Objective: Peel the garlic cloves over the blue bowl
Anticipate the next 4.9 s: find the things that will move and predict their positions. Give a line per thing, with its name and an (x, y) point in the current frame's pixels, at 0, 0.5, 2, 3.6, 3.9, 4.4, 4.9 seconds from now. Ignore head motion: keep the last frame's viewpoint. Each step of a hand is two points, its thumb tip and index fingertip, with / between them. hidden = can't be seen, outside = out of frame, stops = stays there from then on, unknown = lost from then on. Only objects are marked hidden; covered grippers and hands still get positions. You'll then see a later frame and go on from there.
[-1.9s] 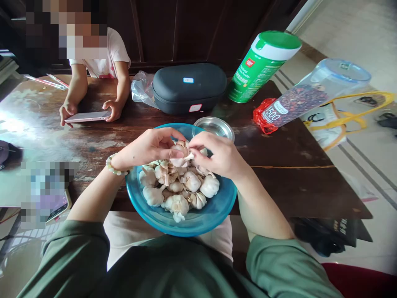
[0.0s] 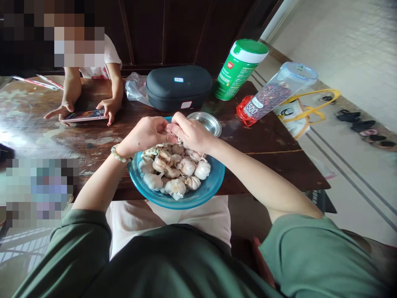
garlic clove: hidden hidden (191, 130) (169, 118) (172, 123) (175, 129) (177, 132)
left hand: (177, 140)/(171, 133) (174, 145)/(174, 133) (177, 140)/(180, 127) (177, 127)/(174, 116) (180, 131)/(177, 119) (180, 136)/(180, 126) (181, 139)/(184, 131)
right hand: (168, 126)/(173, 129) (176, 125)/(180, 130) (196, 126)/(191, 119) (196, 154)/(192, 143) (179, 132)/(175, 131) (183, 132)/(179, 135) (185, 135)/(184, 140)

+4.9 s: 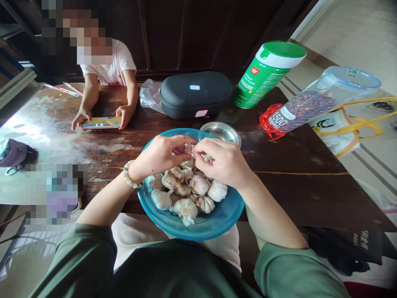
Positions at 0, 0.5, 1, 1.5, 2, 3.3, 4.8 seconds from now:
left hand: (194, 157)/(197, 147) (191, 164)/(198, 152) (192, 161)/(195, 149) (191, 156)/(194, 143) (193, 163)/(192, 151) (194, 167)/(198, 154) (192, 154)/(194, 149)
right hand: (198, 152)/(196, 158) (208, 145)/(207, 151) (199, 151)/(197, 155) (201, 151)/(201, 157) (197, 152)/(198, 157) (199, 151)/(196, 156) (200, 152)/(199, 159)

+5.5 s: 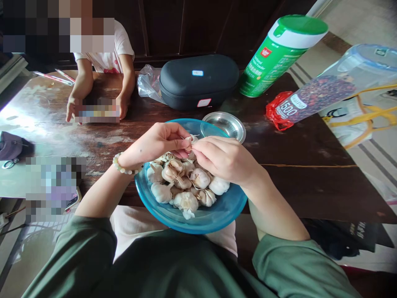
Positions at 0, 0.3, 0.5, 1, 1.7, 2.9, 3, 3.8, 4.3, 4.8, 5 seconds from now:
left hand: (196, 144)/(192, 142) (197, 149)/(195, 145) (194, 141)/(193, 138) (195, 142)/(197, 139) (196, 145)/(192, 142) (178, 131)/(185, 134) (181, 136)/(186, 141) (189, 145)/(185, 147) (190, 146)/(189, 146) (192, 150)/(190, 148) (192, 149)/(189, 149)
right hand: (197, 150)/(197, 157) (201, 145)/(201, 156) (201, 145)/(196, 147) (201, 145)/(198, 150) (198, 147)/(195, 151) (204, 140)/(203, 147) (204, 141)/(202, 147) (200, 146)/(198, 150) (199, 147)/(196, 151) (199, 146)/(194, 150) (200, 148)/(196, 154)

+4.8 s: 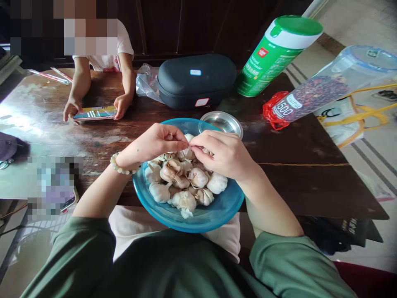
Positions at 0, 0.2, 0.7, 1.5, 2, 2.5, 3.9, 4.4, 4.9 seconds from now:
garlic clove: (189, 146) (188, 146) (188, 145) (187, 147) (178, 137) (184, 141) (178, 132) (179, 128) (182, 133)
left hand: (190, 149)/(187, 148) (190, 149)/(187, 148) (189, 144)/(185, 145) (190, 149)/(187, 149) (184, 147)/(193, 135) (190, 141)/(188, 140) (181, 128)/(181, 130) (179, 123)/(181, 130) (185, 127)/(183, 134)
right hand: (197, 146)/(192, 149) (197, 147)/(194, 153) (196, 149)/(197, 155) (194, 148)/(195, 154) (195, 144)/(189, 146) (191, 144)/(189, 146) (186, 130)/(182, 133) (187, 130)/(182, 131) (191, 136)/(186, 139)

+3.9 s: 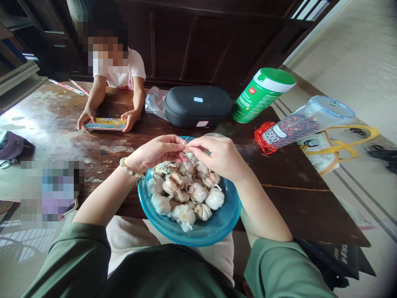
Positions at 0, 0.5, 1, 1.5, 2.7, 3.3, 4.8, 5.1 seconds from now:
garlic clove: (185, 149) (185, 146) (188, 150) stops
left hand: (188, 146)/(187, 148) (186, 142)/(187, 148) (192, 146)/(188, 151) (192, 148)/(188, 153) (192, 152)/(192, 152) (196, 154)/(193, 157) (193, 155)/(192, 154) (193, 154)/(194, 154)
right hand: (191, 148)/(188, 150) (193, 149)/(187, 149) (195, 154)/(191, 156) (196, 154)/(192, 159) (195, 156)/(193, 159) (197, 156)/(198, 164) stops

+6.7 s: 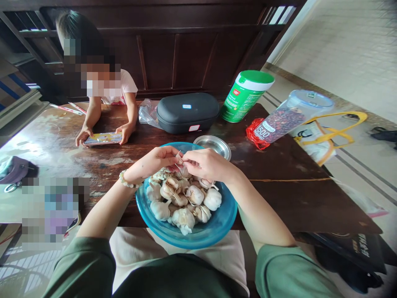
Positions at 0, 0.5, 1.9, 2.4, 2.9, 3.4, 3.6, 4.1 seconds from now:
right hand: (187, 163)/(186, 167) (184, 162)/(183, 161) (186, 159)/(184, 157) (185, 159)/(184, 160) (185, 159)/(183, 159) (185, 160)/(184, 157) (186, 159)/(185, 159) (188, 160)/(186, 163)

